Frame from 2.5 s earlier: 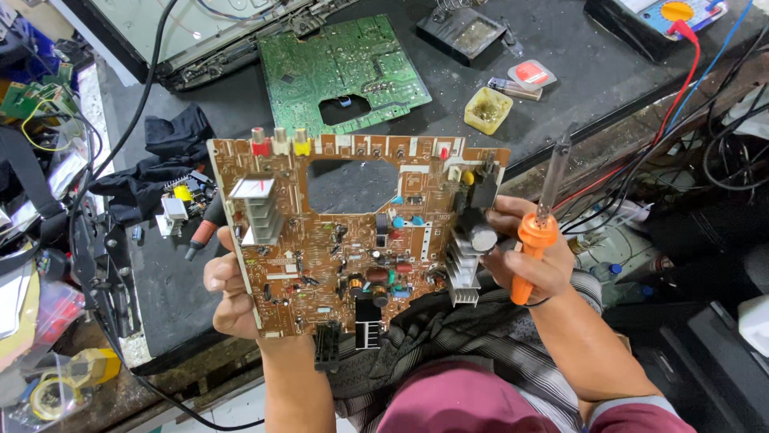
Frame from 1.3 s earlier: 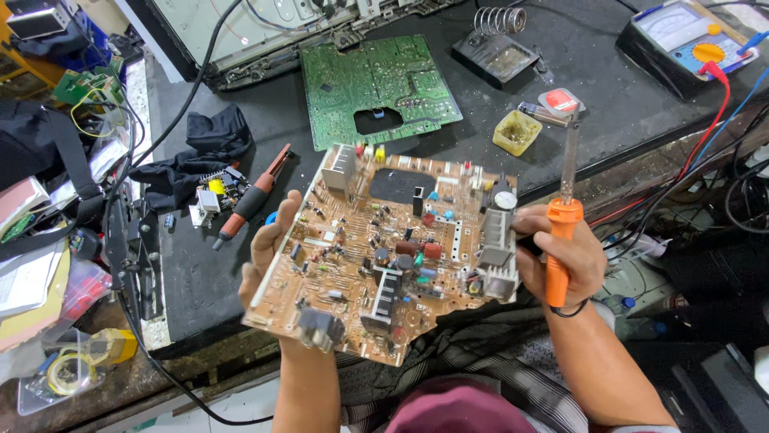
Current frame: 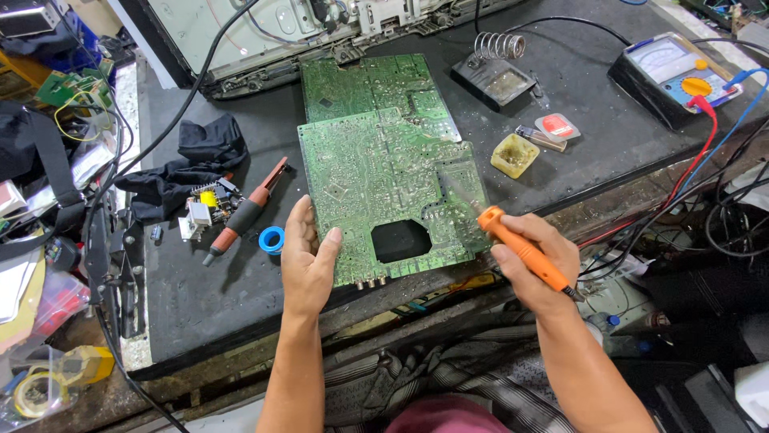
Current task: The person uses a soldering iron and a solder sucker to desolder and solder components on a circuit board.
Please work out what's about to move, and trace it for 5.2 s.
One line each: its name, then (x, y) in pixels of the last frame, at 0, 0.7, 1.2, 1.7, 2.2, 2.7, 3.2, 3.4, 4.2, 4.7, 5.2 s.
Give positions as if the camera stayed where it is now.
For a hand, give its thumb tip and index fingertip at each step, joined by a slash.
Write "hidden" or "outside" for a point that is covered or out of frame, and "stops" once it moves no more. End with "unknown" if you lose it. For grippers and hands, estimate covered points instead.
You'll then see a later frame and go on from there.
orange soldering iron: (502, 230) (497, 228) (547, 236) (570, 254) (601, 156) (568, 161) (529, 215) (508, 222) (502, 217) (501, 218) (494, 228)
blue solder wire spool: (272, 239) (272, 239) (272, 239) (272, 239) (272, 239) (275, 240) (296, 238) (297, 241) (296, 246) (299, 247) hidden
left hand: (334, 233)/(304, 198) (337, 234)/(310, 200) (427, 198)/(419, 198) (423, 180)/(415, 181) (456, 259)/(443, 277) (291, 240)/(283, 232) (307, 231)/(295, 218) (304, 234)/(296, 226) (307, 233)/(294, 231) (306, 235)/(294, 233) (292, 227)/(292, 235)
right hand: (495, 247)/(511, 218) (492, 240)/(505, 223) (541, 245)/(563, 236) (567, 263)/(588, 253) (594, 147)/(606, 152) (562, 154)/(571, 160) (526, 221)/(540, 211) (506, 228)/(520, 217) (502, 222)/(516, 211) (500, 226)/(516, 213) (483, 236)/(502, 224)

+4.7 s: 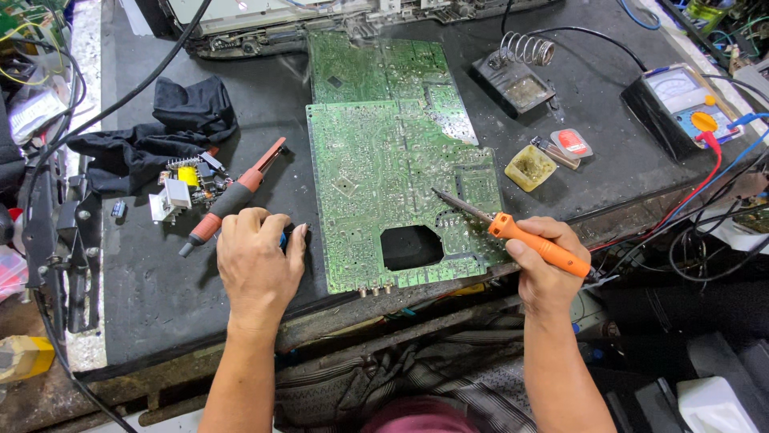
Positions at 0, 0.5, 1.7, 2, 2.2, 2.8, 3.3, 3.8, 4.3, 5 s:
orange soldering iron: (512, 232) (506, 243) stops
left hand: (299, 228)/(286, 225) (286, 218)/(284, 227) (400, 160)/(403, 166) (410, 179)/(406, 178) (417, 185)/(414, 186) stops
right hand: (511, 241)/(528, 229) (494, 250)/(515, 239) (496, 251)/(510, 242) (496, 254)/(513, 245) (496, 254)/(513, 244) (496, 252)/(516, 244) (497, 252)/(516, 242) (501, 249)/(517, 238) (500, 250)/(518, 238) (496, 253)/(515, 241)

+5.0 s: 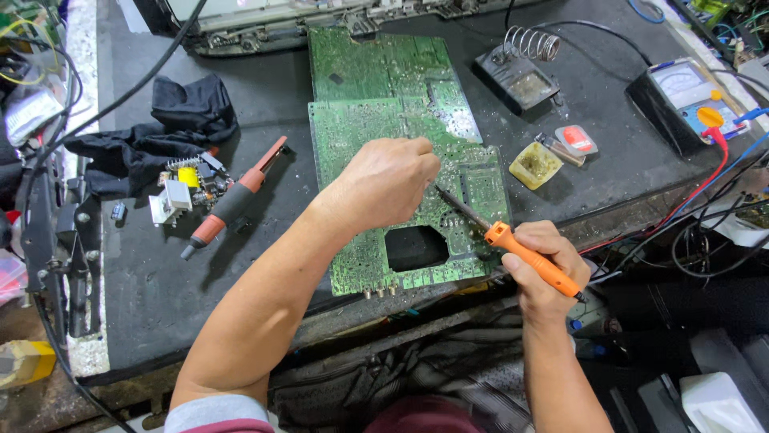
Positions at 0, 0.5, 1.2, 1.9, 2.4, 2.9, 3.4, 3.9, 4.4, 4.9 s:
left hand: (422, 180)/(419, 184) (423, 179)/(420, 183) (424, 183)/(418, 184) (408, 160)/(420, 149) (406, 165)/(420, 166) (415, 173)/(427, 172) (418, 181)/(433, 177) stops
right hand: (502, 254)/(521, 242) (507, 253)/(525, 243) (504, 251)/(522, 241) (505, 252)/(524, 239) (507, 255)/(526, 242) (511, 252)/(528, 241) (501, 253)/(520, 242) (488, 261)/(509, 250) (500, 259)/(520, 249) (495, 262)/(516, 250)

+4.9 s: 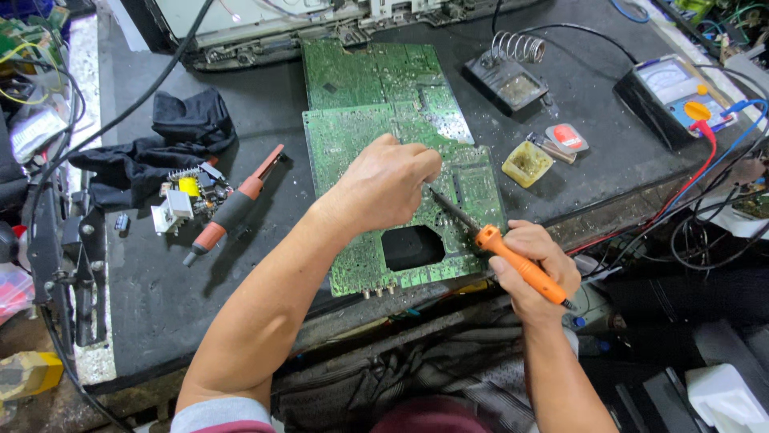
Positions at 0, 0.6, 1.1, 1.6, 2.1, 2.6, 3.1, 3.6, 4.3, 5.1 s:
left hand: (416, 186)/(429, 180) (416, 185)/(427, 182) (415, 184)/(428, 182) (415, 184)/(427, 182) (416, 183)/(428, 181) (415, 182)/(426, 180) (317, 103)/(322, 81) (309, 97)/(312, 86) (320, 96)/(311, 101) (321, 98)/(313, 109)
right hand: (490, 259)/(511, 246) (490, 258)/(510, 245) (493, 259)/(513, 244) (491, 259)/(511, 244) (489, 261)/(511, 245) (486, 264)/(506, 247) (492, 261)/(509, 245) (492, 262)/(511, 245) (510, 254)/(525, 234) (490, 261)/(508, 251)

